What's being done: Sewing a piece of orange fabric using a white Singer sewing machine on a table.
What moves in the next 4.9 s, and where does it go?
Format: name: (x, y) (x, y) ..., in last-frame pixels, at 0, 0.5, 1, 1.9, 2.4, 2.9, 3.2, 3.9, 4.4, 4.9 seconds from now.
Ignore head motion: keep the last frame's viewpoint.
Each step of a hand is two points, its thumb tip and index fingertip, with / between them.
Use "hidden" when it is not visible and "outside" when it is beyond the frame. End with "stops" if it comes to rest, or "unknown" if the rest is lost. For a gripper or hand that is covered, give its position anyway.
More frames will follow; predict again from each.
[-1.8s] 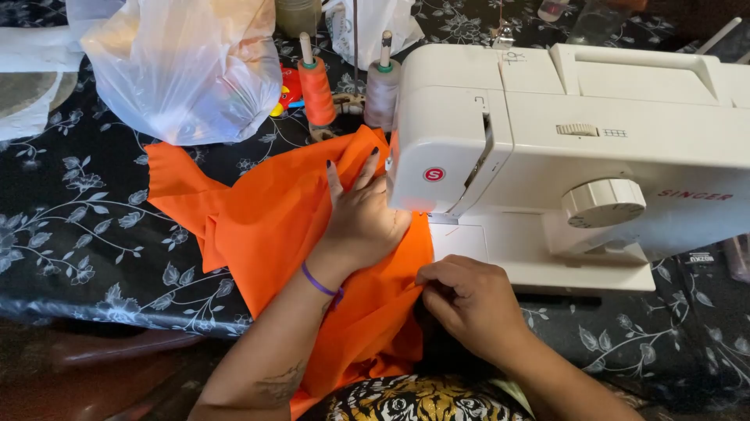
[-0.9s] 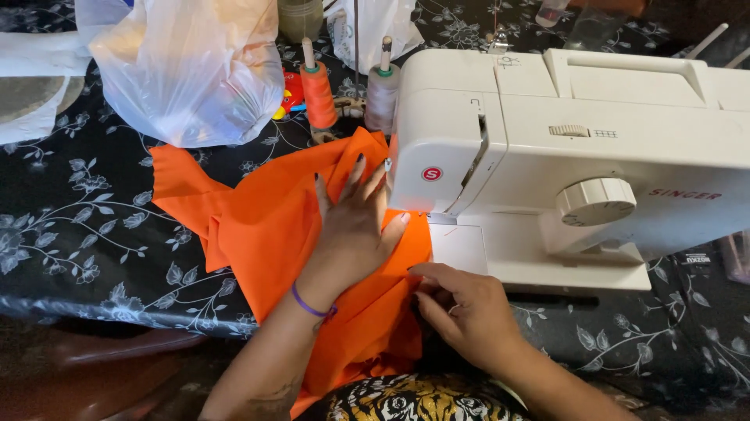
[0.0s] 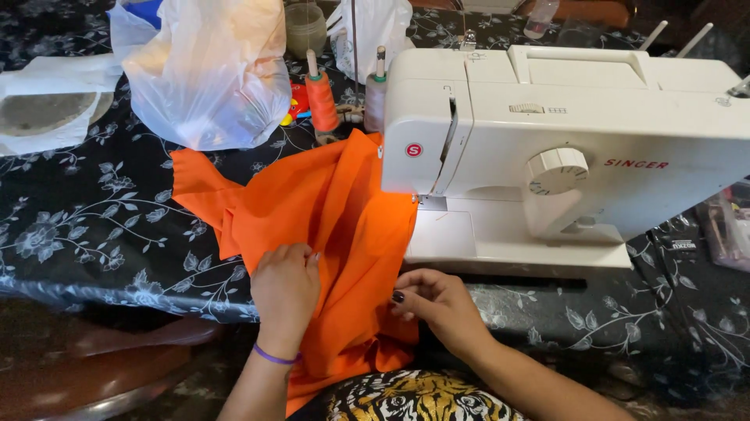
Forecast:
orange fabric: (323, 242) (328, 241) (328, 243) (316, 219) (312, 219) stops
left hand: (315, 256)/(307, 255) (268, 210)/(261, 208) (253, 178)/(259, 163) (399, 207)/(403, 207) (397, 208)/(403, 208) (399, 207)/(407, 195) (401, 206)/(407, 189) (402, 201)/(405, 193) (401, 203)/(405, 167) (400, 212)/(413, 200)
right hand: (396, 298)/(395, 291) (453, 267)/(449, 266) (449, 289)/(442, 302) (422, 301)/(432, 318) (420, 301)/(432, 320) (420, 299)/(433, 318) (420, 299)/(432, 319) (418, 295)/(432, 315) (419, 291)/(429, 314) (420, 285)/(431, 307)

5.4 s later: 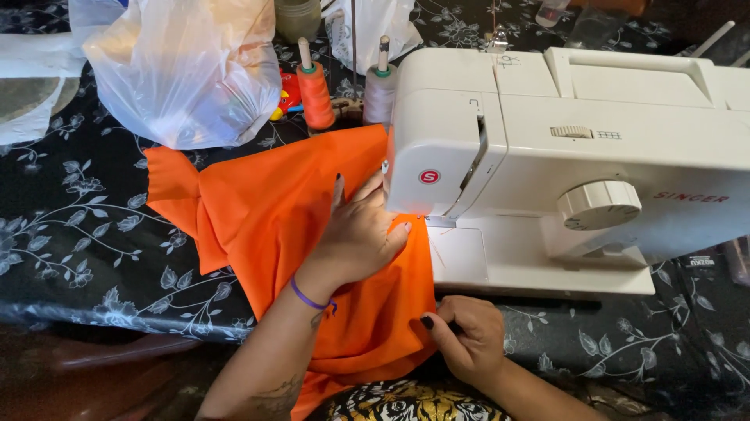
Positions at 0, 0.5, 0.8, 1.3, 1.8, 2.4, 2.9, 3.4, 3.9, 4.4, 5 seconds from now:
left hand: (406, 226)/(408, 197) (405, 224)/(400, 182) (404, 223)/(407, 182) (412, 221)/(401, 182) (409, 217)/(402, 187) (410, 230)/(388, 245) (408, 227)/(414, 213) (404, 226)/(388, 232) (402, 223)/(400, 194) (404, 217)/(388, 201) (396, 215)/(388, 193)
right hand: (428, 314)/(438, 338) (426, 312)/(437, 335) (423, 310)/(437, 335) (406, 323)/(430, 341) (409, 327)/(436, 346) (417, 323)/(439, 346) (419, 318)/(439, 342) (418, 313)/(445, 340) (417, 312)/(438, 337) (416, 305)/(438, 333) (415, 302)/(437, 330)

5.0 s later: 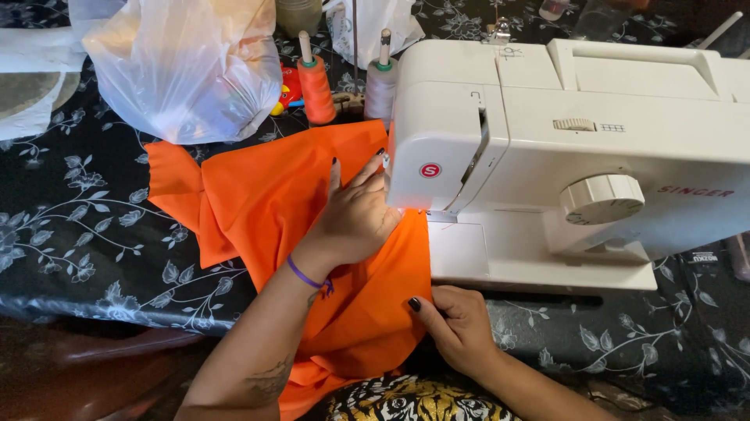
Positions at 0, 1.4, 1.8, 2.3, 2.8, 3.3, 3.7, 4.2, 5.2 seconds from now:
left hand: (397, 210)/(389, 189) (411, 217)/(412, 194) (409, 212)/(413, 176) (406, 206)/(407, 173) (403, 205)/(403, 178) (398, 204)/(404, 181) (404, 204)/(413, 169) (409, 220)/(408, 206) (409, 211)/(410, 161)
right hand: (415, 298)/(438, 325) (418, 292)/(446, 321) (417, 292)/(448, 320) (413, 294)/(426, 326) (413, 292)/(422, 323) (413, 291)/(421, 323) (413, 293)/(421, 327) (414, 293)/(431, 325) (417, 291)/(447, 320)

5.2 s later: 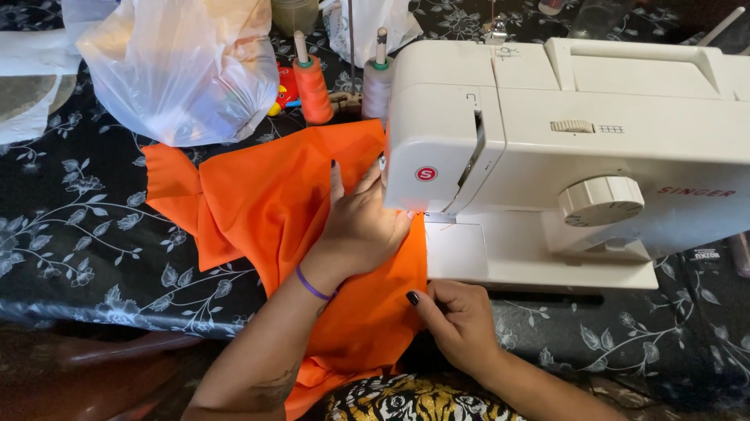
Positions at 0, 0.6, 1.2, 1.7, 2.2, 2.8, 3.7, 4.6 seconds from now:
left hand: (406, 211)/(407, 161) (401, 212)/(401, 162) (400, 207)/(403, 161) (409, 222)/(411, 200) (409, 219)/(407, 180) (403, 217)/(401, 168) (400, 212)/(398, 162) (408, 227)/(417, 218)
right hand: (414, 292)/(445, 321) (411, 294)/(439, 324) (412, 293)/(436, 324) (410, 295)/(436, 324) (411, 295)/(442, 325) (411, 295)/(435, 324) (412, 294)/(436, 323) (418, 287)/(432, 313)

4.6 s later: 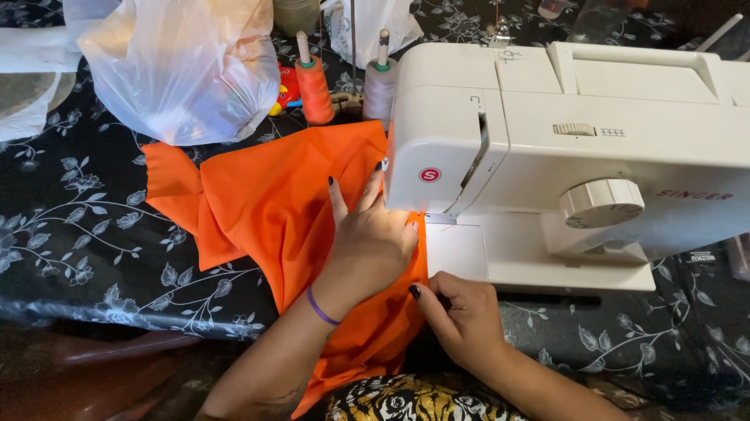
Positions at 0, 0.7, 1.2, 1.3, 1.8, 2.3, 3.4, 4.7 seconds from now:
left hand: (409, 227)/(417, 219) (408, 222)/(412, 211) (407, 217)/(409, 183) (406, 218)/(407, 201) (403, 214)/(409, 192) (399, 216)/(406, 161) (411, 224)/(405, 228) (410, 217)/(411, 182)

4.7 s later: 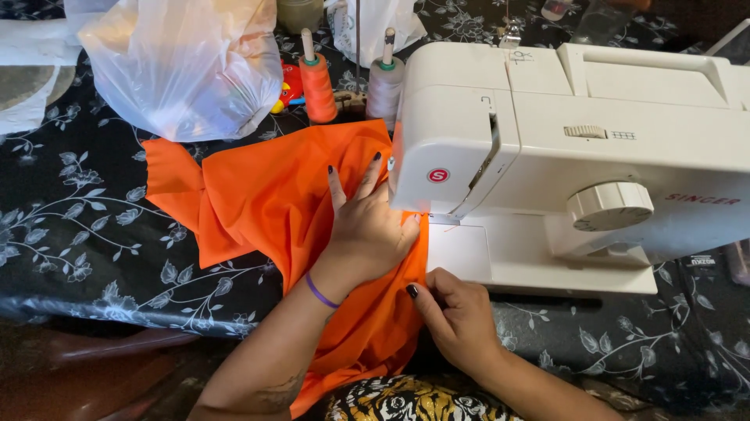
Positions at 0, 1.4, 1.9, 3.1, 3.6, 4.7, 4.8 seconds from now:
left hand: (413, 217)/(414, 182) (415, 226)/(408, 224) (412, 219)/(414, 198) (402, 211)/(398, 196) (414, 220)/(414, 206) (404, 212)/(411, 179) (402, 213)/(412, 179)
right hand: (417, 287)/(430, 308) (429, 283)/(435, 299) (434, 283)/(438, 302) (430, 286)/(447, 318) (428, 284)/(454, 316) (429, 286)/(443, 317) (428, 286)/(441, 317)

